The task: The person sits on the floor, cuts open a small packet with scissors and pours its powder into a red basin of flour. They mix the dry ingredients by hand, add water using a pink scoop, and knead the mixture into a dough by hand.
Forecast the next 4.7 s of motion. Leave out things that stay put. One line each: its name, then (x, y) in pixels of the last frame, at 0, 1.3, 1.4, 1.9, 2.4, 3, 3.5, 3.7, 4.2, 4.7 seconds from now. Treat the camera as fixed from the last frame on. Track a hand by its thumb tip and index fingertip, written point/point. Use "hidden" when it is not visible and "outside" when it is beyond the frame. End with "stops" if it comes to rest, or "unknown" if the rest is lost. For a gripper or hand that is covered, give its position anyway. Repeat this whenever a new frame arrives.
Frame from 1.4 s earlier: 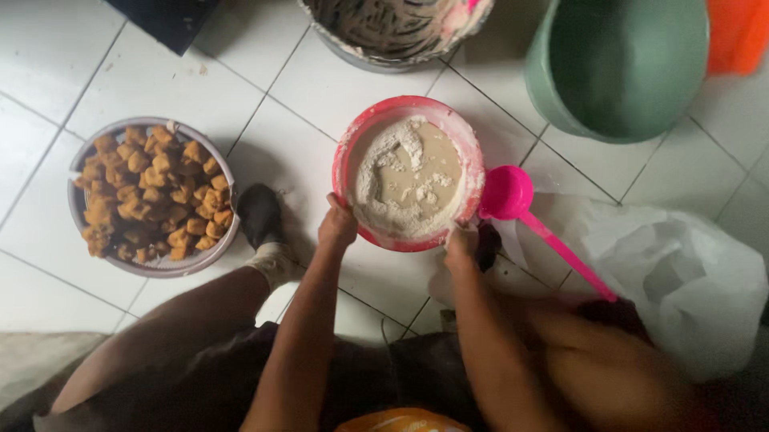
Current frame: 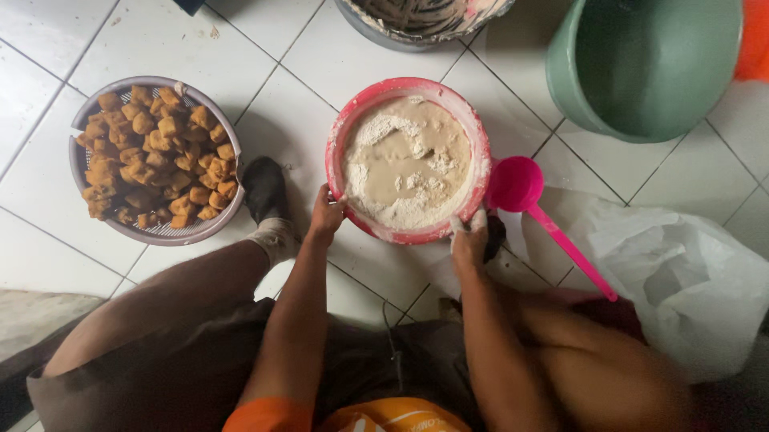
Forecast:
red plastic basin: (408, 161) (399, 177) (401, 172) (397, 167) (393, 187) (400, 189) (404, 197) stops
flour dough: (406, 164) (394, 178) (395, 174) (397, 169) (389, 191) (395, 195) (401, 210) stops
left hand: (350, 186)/(343, 175) (311, 153)/(313, 155) (308, 152)/(317, 156) (289, 152)/(296, 146) (305, 167)/(311, 172) (320, 179)/(330, 191) (324, 194)/(328, 208) (329, 193)/(328, 211) stops
right hand: (452, 212)/(465, 196) (437, 221)/(452, 211) (439, 220)/(455, 209) (442, 218)/(458, 210) (436, 228)/(448, 218) (428, 188)/(432, 174) (364, 189)/(373, 175) (390, 228)/(391, 211) (414, 207)/(415, 190) (419, 180)/(435, 169)

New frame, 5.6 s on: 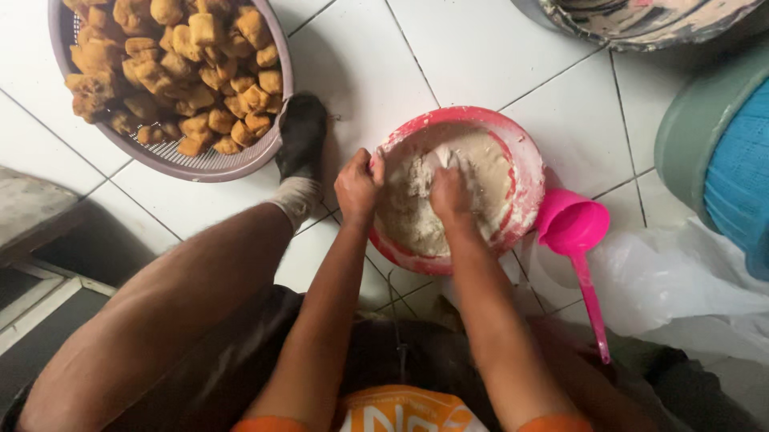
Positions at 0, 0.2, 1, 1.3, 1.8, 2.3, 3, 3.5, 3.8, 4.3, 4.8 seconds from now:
red plastic basin: (455, 190) (456, 191) (454, 189) (455, 188) (456, 188) (458, 178) (440, 193) (463, 182) (461, 183) (458, 180) (452, 177)
flour dough: (443, 194) (444, 192) (442, 192) (443, 188) (445, 189) (450, 179) (440, 195) (452, 185) (448, 182) (447, 185) (456, 181)
left hand: (378, 153)/(367, 168) (379, 153)/(369, 165) (376, 153)/(367, 165) (378, 148)/(369, 162) (381, 152)/(371, 166) (372, 161)/(364, 175) (354, 167)/(350, 170) (380, 162)/(368, 170) (380, 163)/(370, 171) (375, 166)/(368, 176) (367, 195)/(374, 194)
right hand: (438, 177)/(433, 162) (450, 176)/(451, 158) (459, 171)/(457, 156) (441, 220)/(448, 207) (467, 183)/(467, 160) (465, 206)/(477, 192) (465, 208)/(482, 200) (430, 209)/(460, 177) (430, 220)/(437, 207) (448, 189)/(450, 170) (416, 194)/(442, 167)

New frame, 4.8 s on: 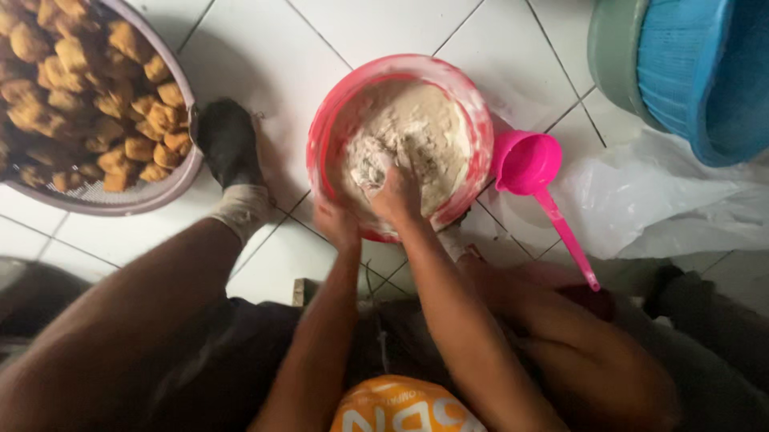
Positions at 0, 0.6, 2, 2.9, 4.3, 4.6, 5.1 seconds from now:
pink long-handled scoop: (530, 170) (530, 170) (530, 170) (535, 149) (485, 97) (510, 82) (523, 69)
left hand: (319, 187)/(328, 185) (313, 123)/(311, 138) (303, 132)/(311, 144) (300, 141)/(307, 149) stops
right hand: (366, 173)/(384, 139) (453, 132)/(448, 127) (437, 175)/(440, 162) (537, 175)/(539, 198) (498, 139)/(521, 153) (518, 129)/(534, 146) (528, 120)/(541, 141)

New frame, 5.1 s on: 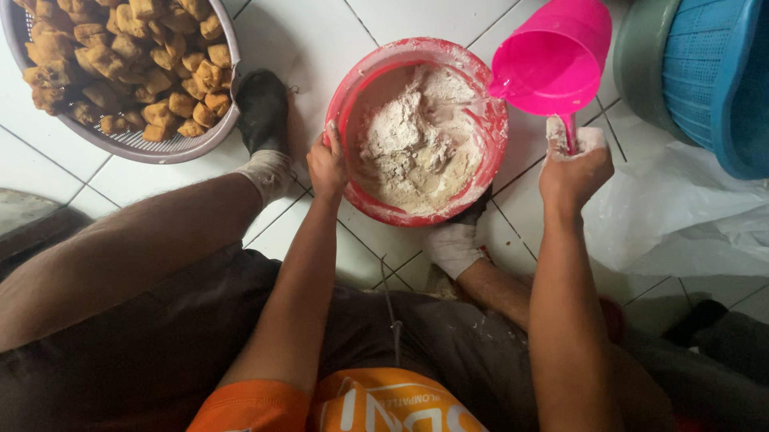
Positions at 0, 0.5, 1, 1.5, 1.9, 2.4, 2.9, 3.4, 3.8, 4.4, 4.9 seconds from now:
red plastic basin: (416, 132) (417, 132) (416, 133) (418, 132) (417, 133) (418, 133) (420, 132) (417, 135) (419, 138) (433, 145) (435, 145)
pink long-handled scoop: (553, 66) (562, 120) (537, 115) (545, 121) (546, 121) (513, 100) (574, 118) (547, 136) stops
flour dough: (416, 140) (416, 140) (416, 140) (416, 140) (416, 140) (416, 140) (416, 140) (416, 140) (419, 139) (423, 158) (424, 159)
left hand: (332, 122)/(337, 131) (333, 123)/(337, 136) (334, 123)/(337, 133) (334, 123)/(339, 136) (333, 123)/(340, 137) (335, 122)/(342, 136) (335, 122)/(343, 136) (334, 126)/(338, 140) (336, 131)/(338, 136) (359, 132)/(358, 138) (360, 136)/(356, 140)
right hand: (552, 120)/(564, 142) (557, 152)/(551, 173) (544, 158)/(558, 176) (547, 164)/(559, 181) (547, 162)/(548, 181) (521, 148)/(527, 161) (562, 152)/(552, 173) (552, 169)/(563, 178) (406, 157)/(416, 136) (440, 126)/(452, 98) (439, 156)/(462, 110)

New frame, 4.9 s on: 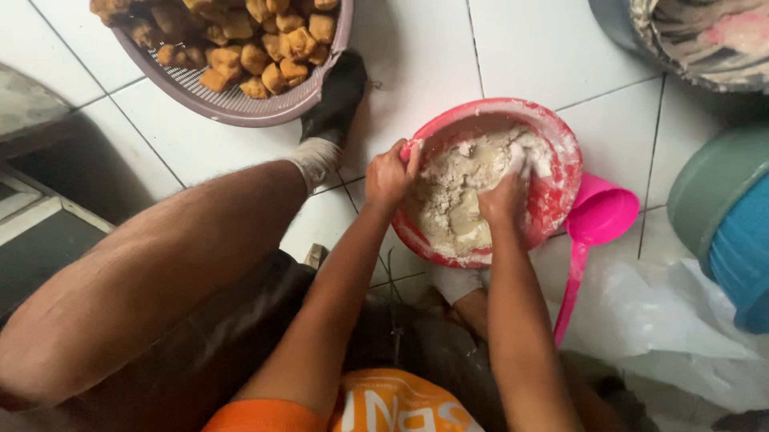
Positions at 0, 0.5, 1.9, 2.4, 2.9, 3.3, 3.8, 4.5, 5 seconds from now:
flour dough: (471, 192) (473, 181) (467, 183) (464, 186) (470, 173) (462, 190) (453, 190) (467, 187) (461, 191)
left hand: (418, 144)/(410, 143) (415, 137)/(404, 134) (412, 134)/(400, 135) (412, 136)/(402, 141) (405, 134)/(395, 137) (414, 137)/(402, 134) (413, 138)/(401, 136) (419, 136)/(406, 135) (418, 138)/(408, 146)
right hand: (479, 185)/(521, 151) (475, 198)/(506, 166) (495, 225)/(497, 230) (526, 199)/(506, 179) (456, 156)/(488, 153) (509, 187)/(517, 184) (495, 137)/(484, 152) (467, 207)/(488, 199) (494, 173)/(491, 171)

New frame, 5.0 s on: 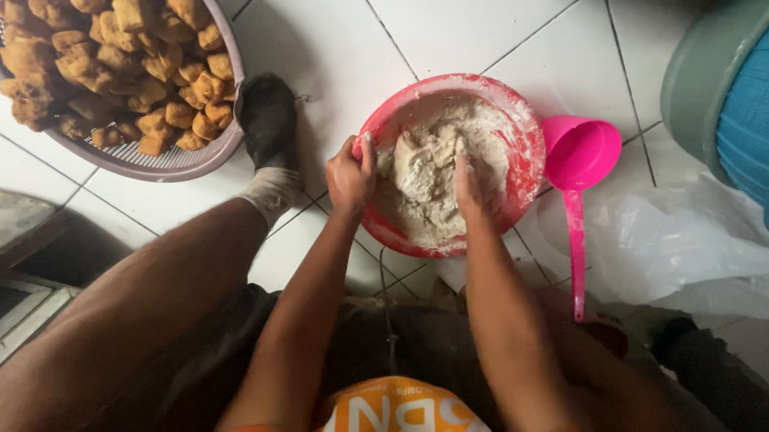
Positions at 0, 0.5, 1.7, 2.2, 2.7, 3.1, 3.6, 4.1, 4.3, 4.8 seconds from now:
red plastic basin: (451, 166) (451, 169) (451, 169) (450, 167) (437, 158) (429, 150) (435, 153) (440, 155) (440, 151) (443, 147)
pink long-handled scoop: (579, 161) (579, 161) (579, 161) (579, 161) (579, 161) (578, 146) (575, 135) (610, 138) (593, 142) (500, 186)
flour dough: (439, 172) (438, 170) (443, 169) (437, 173) (435, 161) stops
left hand: (367, 135)/(365, 145) (370, 129)/(371, 141) (374, 134)/(367, 139) (372, 134)/(363, 133) (370, 110)/(367, 129) (361, 101)/(355, 124) (361, 102)/(345, 110) (380, 108)/(354, 83) (363, 107)/(339, 87) (348, 109)/(329, 98)
right hand: (460, 144)/(462, 143) (409, 188)/(432, 145) (426, 186)/(463, 164) (434, 199)/(451, 175) (487, 176)/(500, 144) (559, 203)/(621, 199) (573, 204)/(582, 214) (628, 235)/(646, 233) (613, 253)/(633, 245) (557, 285)/(573, 272)

